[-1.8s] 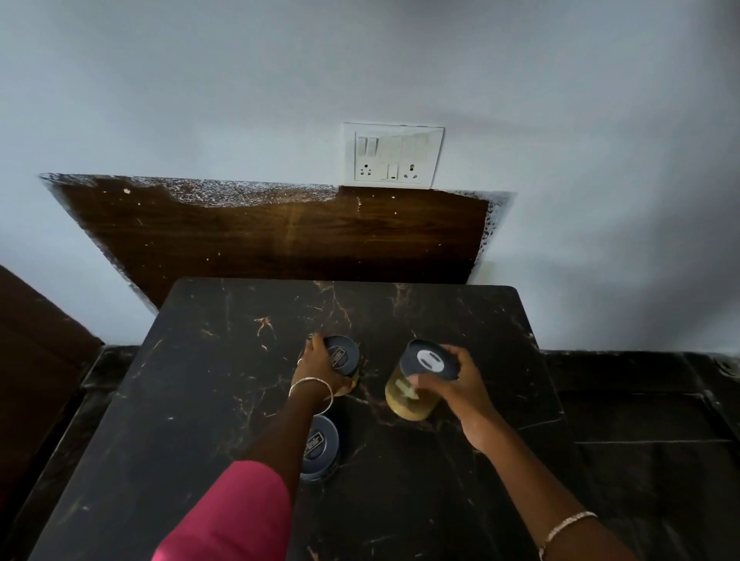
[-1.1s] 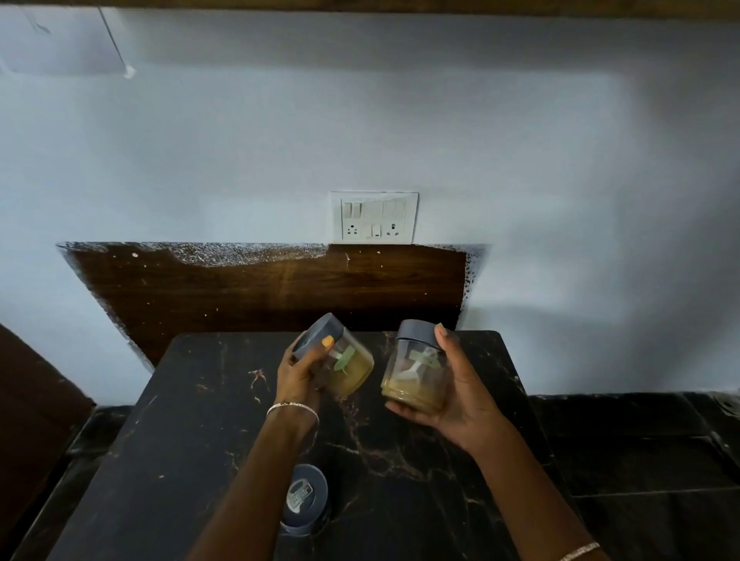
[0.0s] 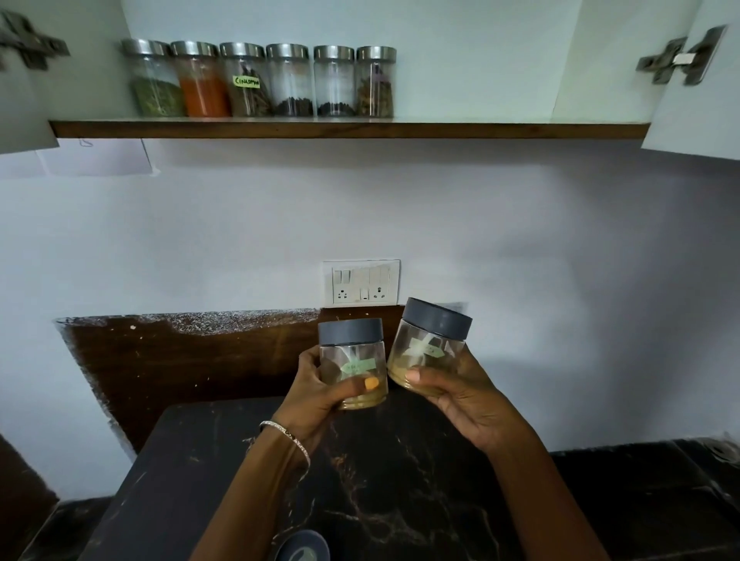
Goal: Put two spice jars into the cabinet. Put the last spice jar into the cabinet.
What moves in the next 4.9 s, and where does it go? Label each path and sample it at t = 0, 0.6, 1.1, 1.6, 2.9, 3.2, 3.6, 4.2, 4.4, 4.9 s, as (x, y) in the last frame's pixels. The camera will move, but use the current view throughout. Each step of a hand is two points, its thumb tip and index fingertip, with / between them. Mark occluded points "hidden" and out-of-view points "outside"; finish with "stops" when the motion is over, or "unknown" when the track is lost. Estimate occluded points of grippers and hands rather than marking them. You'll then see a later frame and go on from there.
grey-lidded jar of tan powder: (354, 363) (394, 258) (444, 69) (430, 81) (420, 89) stops
grey-lidded jar of tan powder: (428, 345) (473, 244) (528, 75) (494, 72) (461, 89) stops
grey-lidded jar of dark spice: (303, 548) (303, 548) (303, 548) (303, 548) (303, 548) (303, 548) (303, 548) (303, 548) (303, 548) outside
left hand: (371, 391)/(338, 347) (405, 244)/(393, 258) (472, 47)/(452, 79) (457, 73)/(415, 83) (424, 98)/(398, 90) (422, 99)/(412, 96) (419, 95)/(420, 100) (341, 308)/(344, 314) (309, 420)/(303, 423) outside/(283, 550)
right hand: (408, 381)/(420, 330) (474, 228)/(467, 237) (518, 58)/(519, 82) (478, 77)/(502, 66) (458, 110)/(483, 94) (480, 114)/(487, 115) (509, 108)/(501, 114) (431, 271)/(427, 285) (398, 378)/(397, 388) (365, 533)/(366, 549)

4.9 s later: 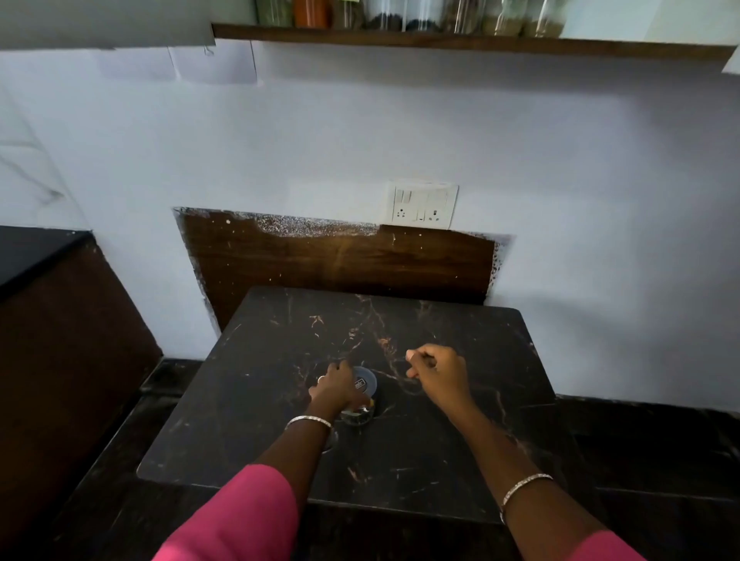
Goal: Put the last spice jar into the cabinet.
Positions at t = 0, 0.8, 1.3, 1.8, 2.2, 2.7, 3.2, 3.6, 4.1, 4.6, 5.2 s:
grey-lidded jar of dark spice: (358, 394) (387, 351) (407, 307) (444, 264) (534, 178) outside outside (605, 0) (594, 5) outside outside
left hand: (369, 402)/(345, 369) (397, 334)/(379, 350) (415, 270)/(393, 302) (436, 210)/(424, 246) (475, 129)/(473, 127) (497, 34)/(485, 27) (481, 19)/(470, 40) (488, 12)/(474, 30) (485, 11)/(472, 28) (487, 7)/(474, 24) (444, 57)/(442, 53)
right hand: (410, 352)/(408, 363) (394, 349)/(412, 342) (385, 336)/(408, 313) (414, 290)/(438, 268) (499, 206)/(548, 174) (621, 33)/outside (592, 12)/outside (575, 16)/(618, 10) (563, 31)/(591, 31) (575, 31)/(591, 29) (544, 26)/(543, 28)

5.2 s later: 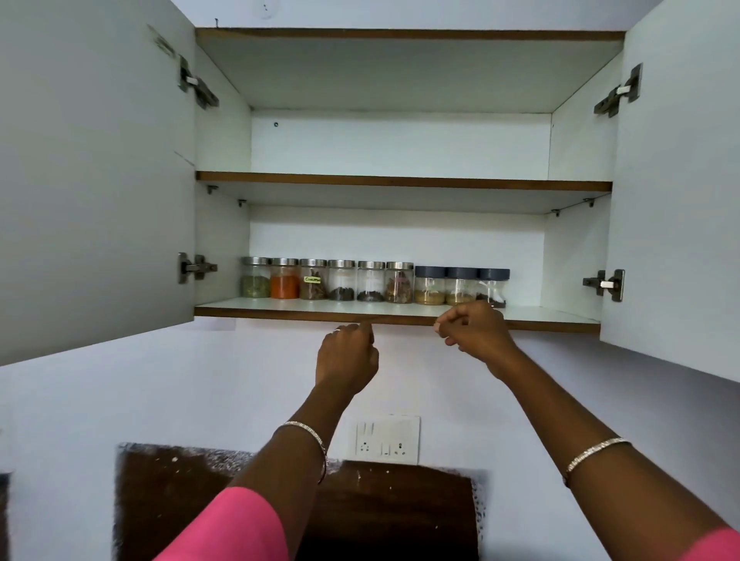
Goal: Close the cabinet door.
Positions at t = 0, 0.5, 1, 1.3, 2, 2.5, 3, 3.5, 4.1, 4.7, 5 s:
wood-grain cabinet door: (95, 176) (95, 176) (95, 176) (71, 116) (195, 130) (277, 158) (283, 181) (284, 183) (297, 179) stops
left hand: (367, 344)/(367, 339) (155, 401)/(167, 379) outside outside (42, 286)/(101, 288) (321, 322)/(321, 270) (365, 307)/(361, 256) (367, 304)/(362, 258) (375, 304)/(375, 284) (534, 365)/(533, 336) outside
right hand: (438, 328)/(438, 329) (243, 368)/(249, 391) outside outside (89, 339)/(126, 319) (335, 309)/(353, 300) (376, 301)/(386, 292) (378, 298)/(387, 292) (417, 316)/(421, 311) (657, 381)/(645, 379) outside

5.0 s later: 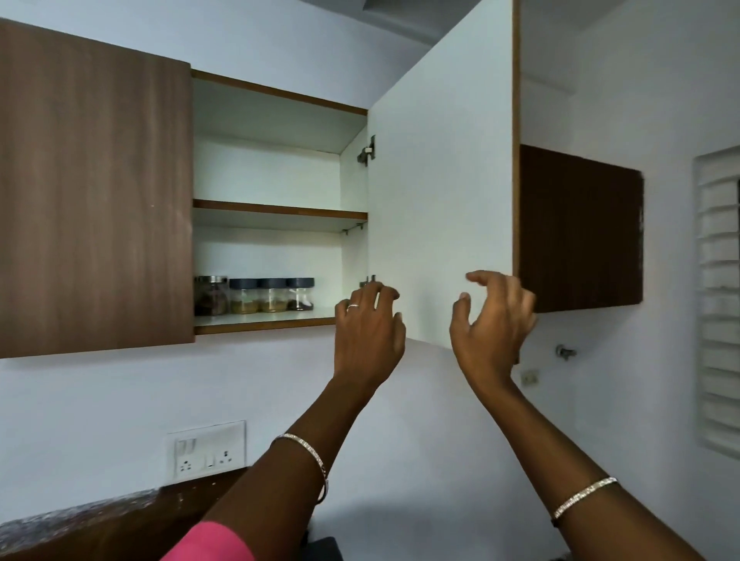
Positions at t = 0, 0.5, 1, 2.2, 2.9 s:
wood-grain cabinet door with sticker marks: (442, 191) (434, 193) (384, 194) (303, 208) (308, 209)
left hand: (392, 318)/(393, 301) (487, 291)/(472, 267) (440, 280)/(414, 238) (209, 307)/(188, 271) (211, 307)/(189, 273)
right hand: (466, 299)/(472, 279) (478, 303)/(497, 293) (413, 329)/(417, 298) (235, 351)/(238, 314) (225, 352)/(234, 312)

